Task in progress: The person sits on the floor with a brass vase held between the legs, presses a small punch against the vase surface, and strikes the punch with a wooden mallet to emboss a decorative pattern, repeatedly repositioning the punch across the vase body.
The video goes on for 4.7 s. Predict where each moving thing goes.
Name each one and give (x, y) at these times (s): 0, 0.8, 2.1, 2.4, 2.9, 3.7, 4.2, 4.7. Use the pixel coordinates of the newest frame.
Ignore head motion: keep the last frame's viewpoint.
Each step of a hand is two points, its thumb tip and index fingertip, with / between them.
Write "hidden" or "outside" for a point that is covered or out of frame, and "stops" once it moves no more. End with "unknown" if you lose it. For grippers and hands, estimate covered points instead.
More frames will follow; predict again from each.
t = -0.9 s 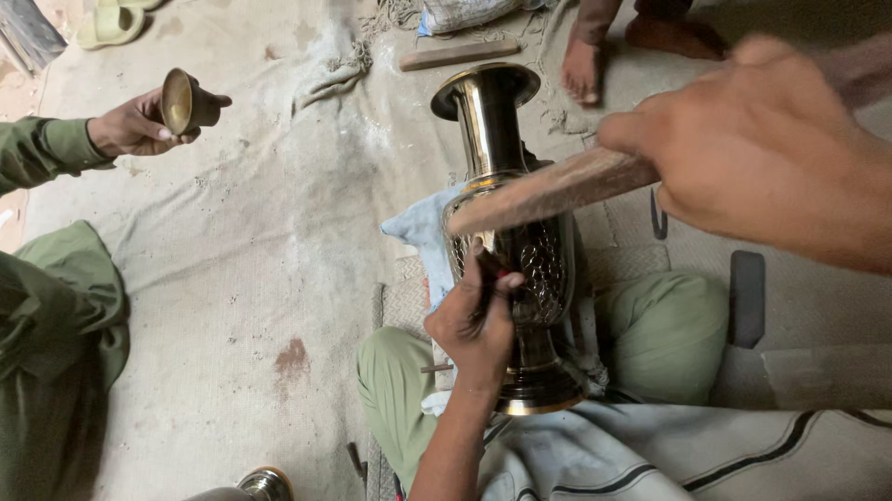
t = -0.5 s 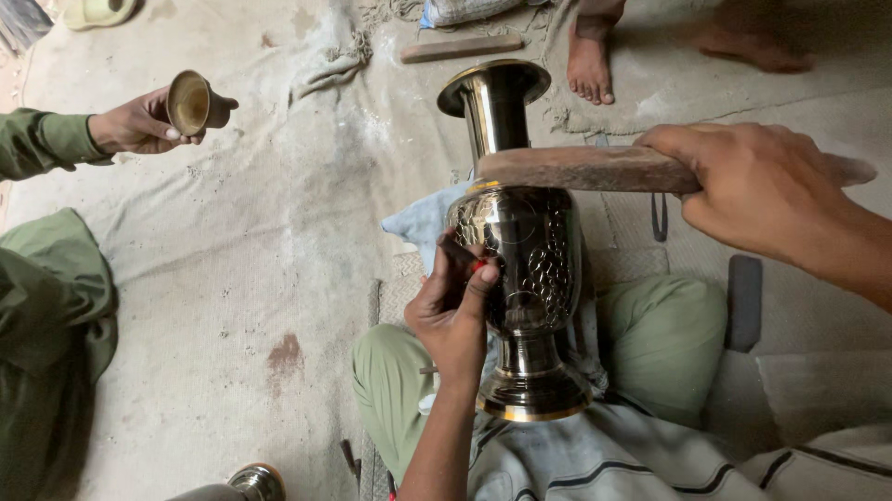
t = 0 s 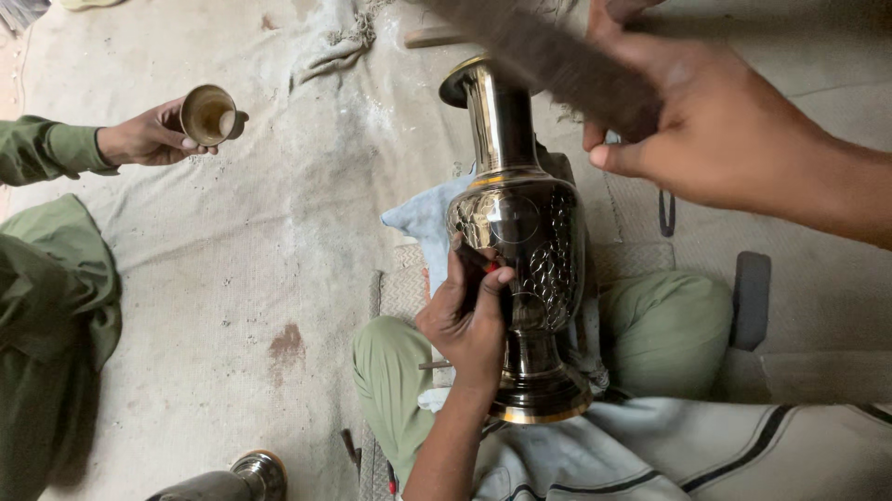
flat wooden mallet stick: (599, 86) (679, 197) (672, 132) (621, 131) (684, 191) (668, 235) (614, 147) (660, 220)
small metal punch with red band: (486, 262) (533, 251) (494, 247) (502, 250) (531, 246) (551, 247) (503, 253) (557, 222)
left hand: (502, 266)/(457, 233) (531, 266)/(545, 213) (507, 254)/(475, 222) (515, 252)/(484, 222) (534, 252)/(548, 219) (531, 259)/(577, 224) (510, 262)/(492, 224) (548, 244)/(575, 187)
right hand: (612, 163)/(564, 106) (708, 221)/(675, 184) (671, 137)/(623, 120) (635, 131)/(587, 108) (687, 206)/(682, 172) (670, 247)/(688, 225) (673, 169)/(616, 135) (687, 250)/(668, 196)

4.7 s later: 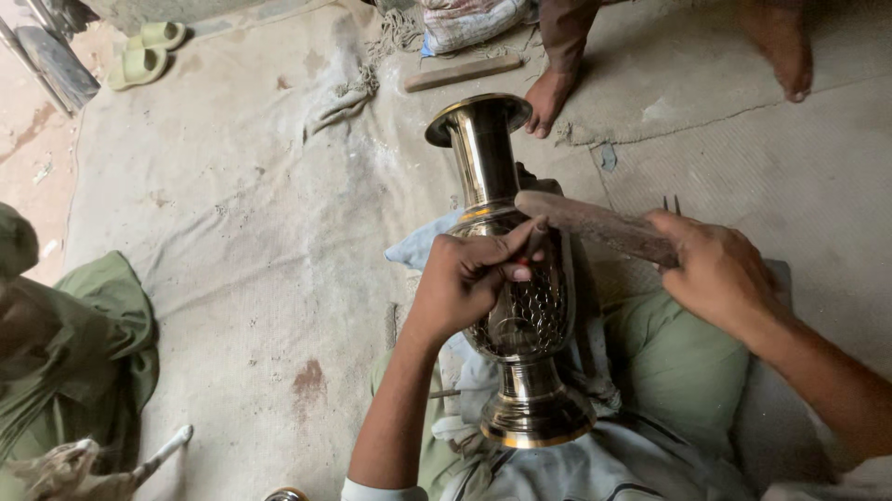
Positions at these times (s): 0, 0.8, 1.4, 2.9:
flat wooden mallet stick: (641, 238) (545, 119) (541, 148) (657, 174)
small metal punch with red band: (527, 250) (478, 274) (480, 282) (507, 256)
left hand: (522, 271)/(538, 217) (490, 278)/(454, 252) (495, 283)/(455, 259) (509, 268)/(504, 234)
right hand: (670, 265)/(646, 215) (573, 151)/(540, 104) (603, 158)/(521, 122) (674, 183)/(624, 148)

